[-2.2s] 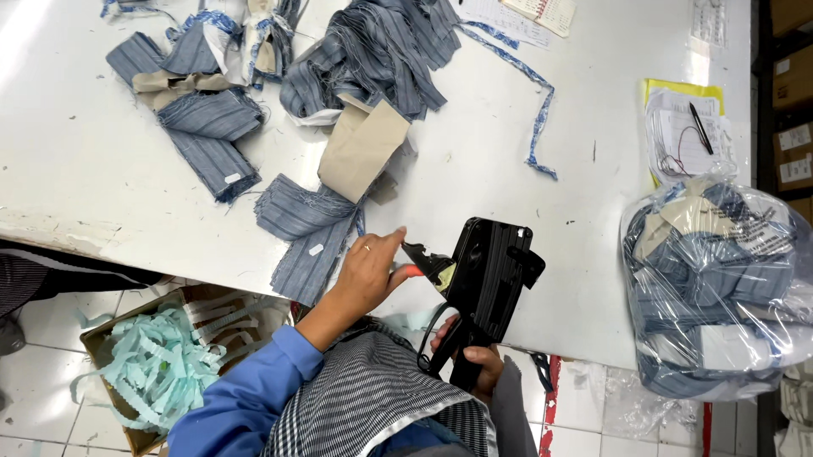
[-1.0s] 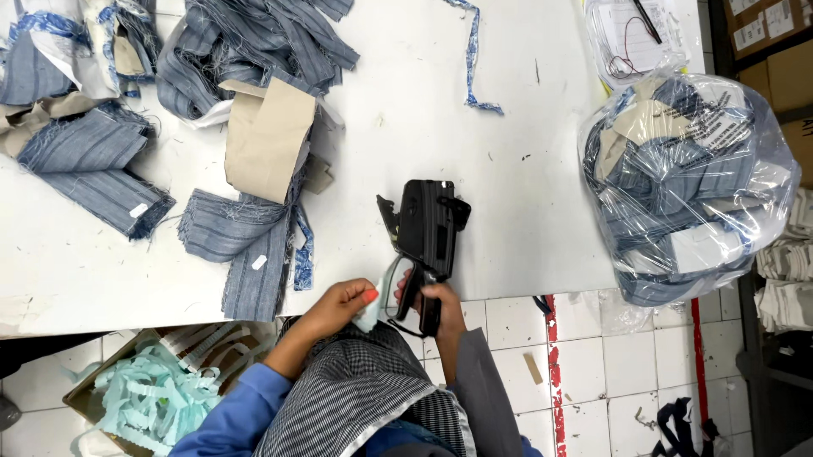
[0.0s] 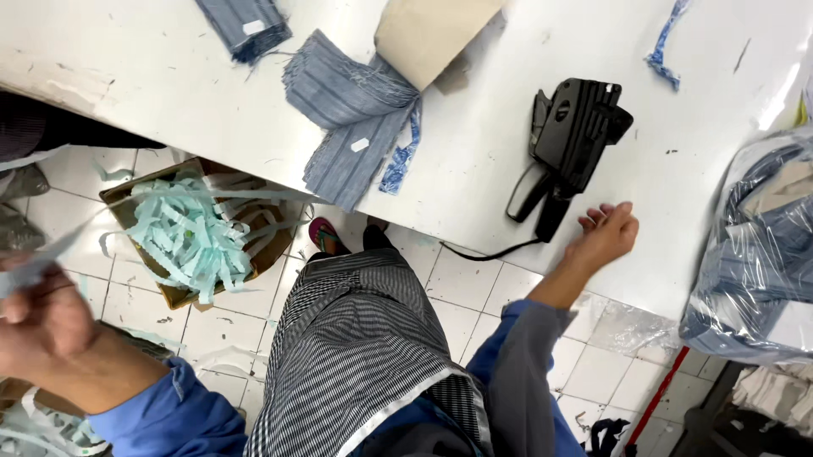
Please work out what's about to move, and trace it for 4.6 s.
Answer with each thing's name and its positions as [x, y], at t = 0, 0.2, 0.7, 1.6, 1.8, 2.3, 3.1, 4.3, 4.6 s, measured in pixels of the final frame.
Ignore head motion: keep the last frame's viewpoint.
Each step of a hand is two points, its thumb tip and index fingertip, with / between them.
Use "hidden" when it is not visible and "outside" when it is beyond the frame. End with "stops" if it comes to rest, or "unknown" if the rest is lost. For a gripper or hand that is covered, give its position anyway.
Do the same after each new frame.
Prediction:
long pale blue backing strip: [32, 264] [186, 199] [292, 238] [349, 303] [239, 310] [210, 181] [124, 284] [53, 275] [87, 278]
left hand: outside [204, 237]/[228, 242] [247, 274]/[283, 255] [230, 313]/[209, 326] [214, 411]/[217, 396] [208, 311]/[250, 324] [180, 333]/[232, 311] [115, 333]/[110, 319] [143, 335]/[152, 327]
right hand: [629, 210]/[606, 217] [434, 231]/[452, 194] [289, 273]/[299, 239] unknown

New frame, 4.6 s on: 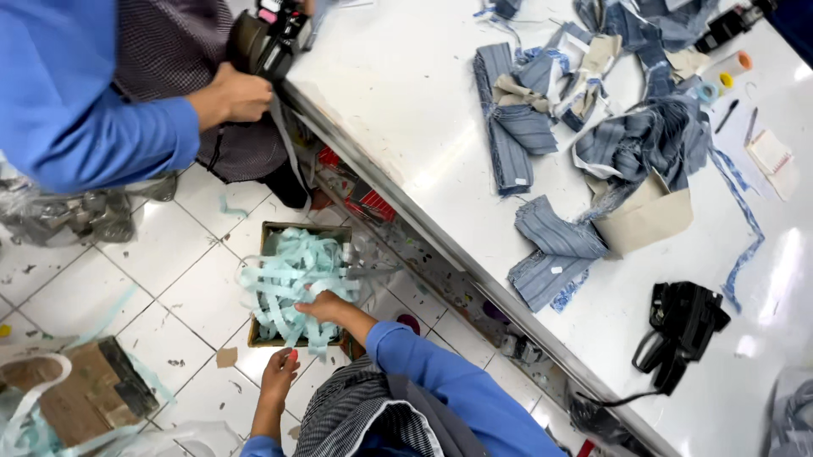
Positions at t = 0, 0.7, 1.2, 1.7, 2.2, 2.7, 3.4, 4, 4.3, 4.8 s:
left hand: [295, 358]/[294, 355] [340, 264]/[331, 256] [461, 156]/[454, 138] [456, 155]/[458, 153] [458, 152]/[461, 151] [455, 154]/[458, 153] [438, 135]/[433, 123] [404, 117]/[404, 112] stops
right hand: [294, 312]/[313, 298] [414, 278]/[405, 288] [603, 180]/[592, 171] [514, 211]/[509, 200] [496, 214]/[495, 203] [477, 210]/[480, 204] outside outside outside outside

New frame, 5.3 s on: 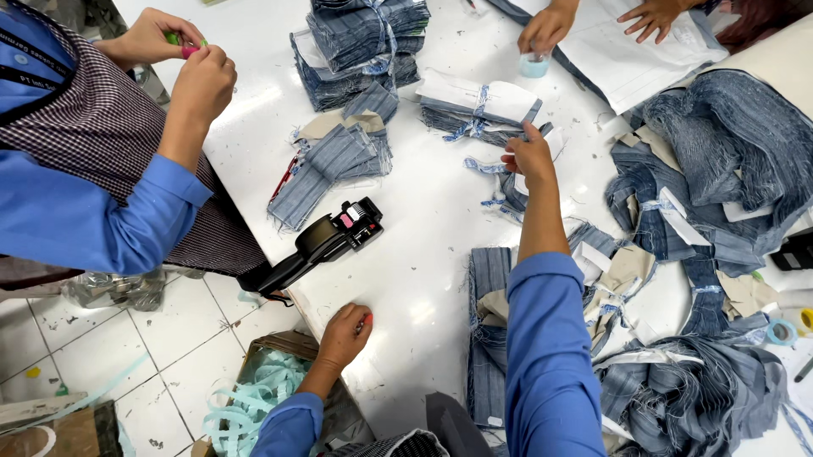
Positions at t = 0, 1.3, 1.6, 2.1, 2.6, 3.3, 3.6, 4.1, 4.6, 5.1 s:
pale blue label roll: [533, 63] [466, 271] [386, 427] outside outside outside outside outside outside outside
left hand: [370, 326]/[371, 322] [376, 332]/[366, 309] outside/[385, 398] outside outside outside outside outside outside outside
right hand: [514, 146]/[532, 132] [479, 274]/[474, 266] [391, 446]/[404, 438] outside outside outside outside outside outside outside

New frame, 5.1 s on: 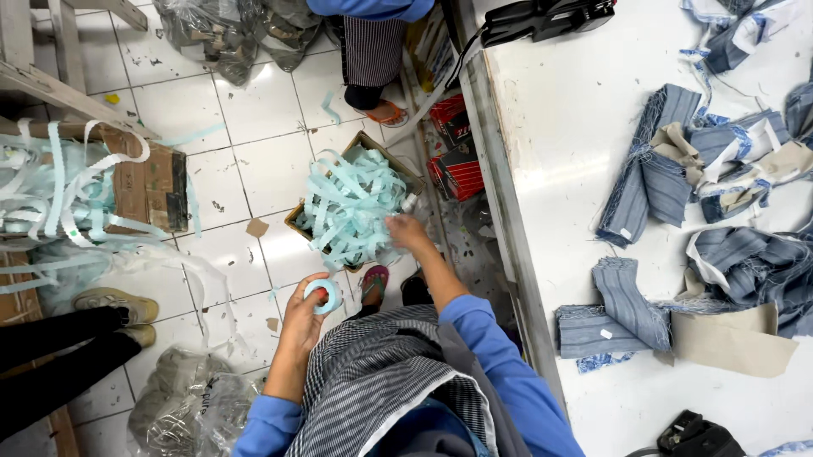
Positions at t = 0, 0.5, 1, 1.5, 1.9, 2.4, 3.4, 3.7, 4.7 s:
pale blue label roll: [323, 296] [463, 282] [648, 451] outside outside outside outside outside outside
left hand: [327, 298]/[329, 282] [457, 289]/[464, 258] outside/[650, 440] outside outside outside outside outside outside
right hand: [394, 227]/[398, 226] [467, 314]/[478, 287] outside outside outside outside outside outside outside

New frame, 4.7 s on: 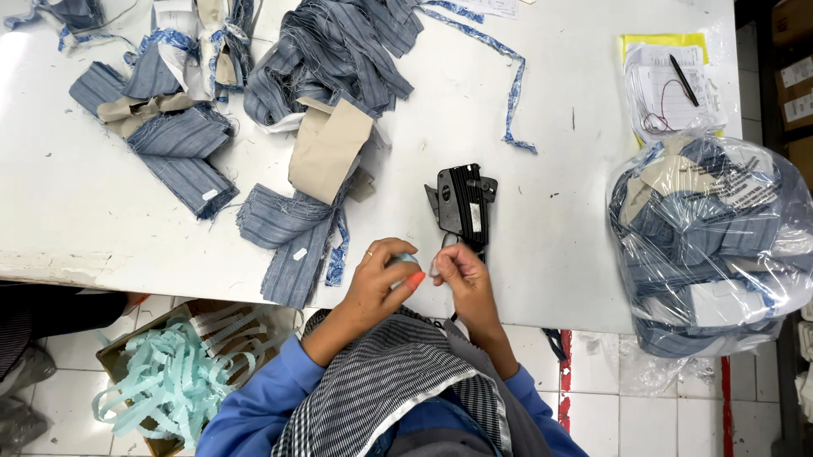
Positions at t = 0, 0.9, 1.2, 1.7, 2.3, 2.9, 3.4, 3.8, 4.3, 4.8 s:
black label gun: [461, 208] [461, 208] [461, 208] [461, 208] [461, 208] [461, 208] [461, 208] [470, 216] [477, 221] [431, 196]
pale blue label roll: [405, 267] [435, 279] [445, 275] [463, 305] [465, 310] [464, 316] [509, 282] [488, 287] [503, 287] [559, 312]
left hand: [419, 279]/[419, 281] [422, 282]/[437, 274] [438, 296]/[440, 268] [420, 311]/[419, 279] [395, 285]/[407, 281] [433, 310]/[432, 285] [437, 229]/[424, 208] [452, 213]/[433, 206] [457, 205]/[447, 211] [391, 186]/[425, 164]
right hand: [445, 263]/[438, 273] [438, 303]/[436, 275] [447, 300]/[445, 274] [462, 333]/[476, 300] [465, 336]/[483, 310] [460, 342]/[481, 316] [504, 297]/[523, 276] [488, 300]/[501, 280] [505, 299]/[516, 277] [550, 332]/[598, 320]

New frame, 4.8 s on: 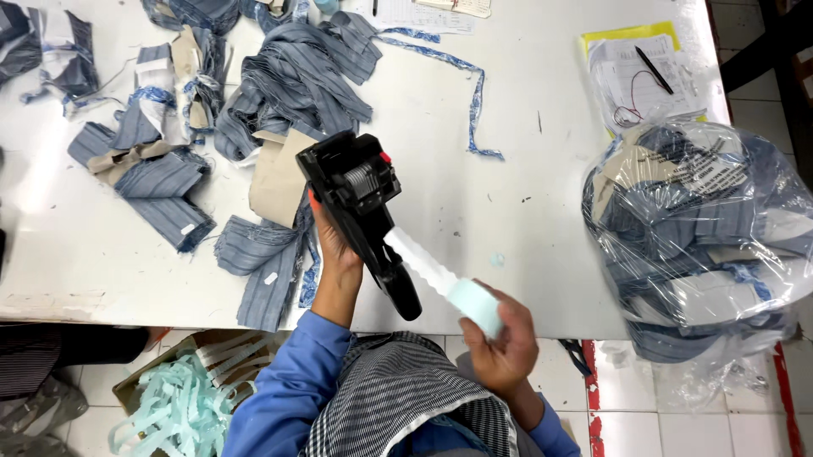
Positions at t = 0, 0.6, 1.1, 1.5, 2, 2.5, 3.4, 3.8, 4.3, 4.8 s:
black label gun: [356, 203] [312, 217] [370, 254] [377, 276] [359, 285] [340, 285] [368, 280] [368, 284] [359, 283] [360, 281]
pale blue label roll: [476, 306] [364, 280] hidden hidden hidden hidden hidden hidden hidden hidden
left hand: [314, 197]/[351, 173] [255, 219]/[283, 192] [294, 282]/[308, 253] [320, 328]/[334, 279] [242, 306]/[311, 249] [274, 322]/[285, 235] [373, 309]/[359, 271] [376, 313]/[367, 275] [369, 308]/[380, 287] [370, 307]/[385, 295]
right hand: [472, 328]/[511, 311] [363, 304]/[380, 278] [420, 273]/[421, 246] [425, 292]/[419, 265] [387, 322]/[388, 285] [354, 325]/[368, 304] [357, 314]/[368, 299] [402, 304]/[412, 293] [403, 282]/[414, 291] [411, 282]/[417, 294]

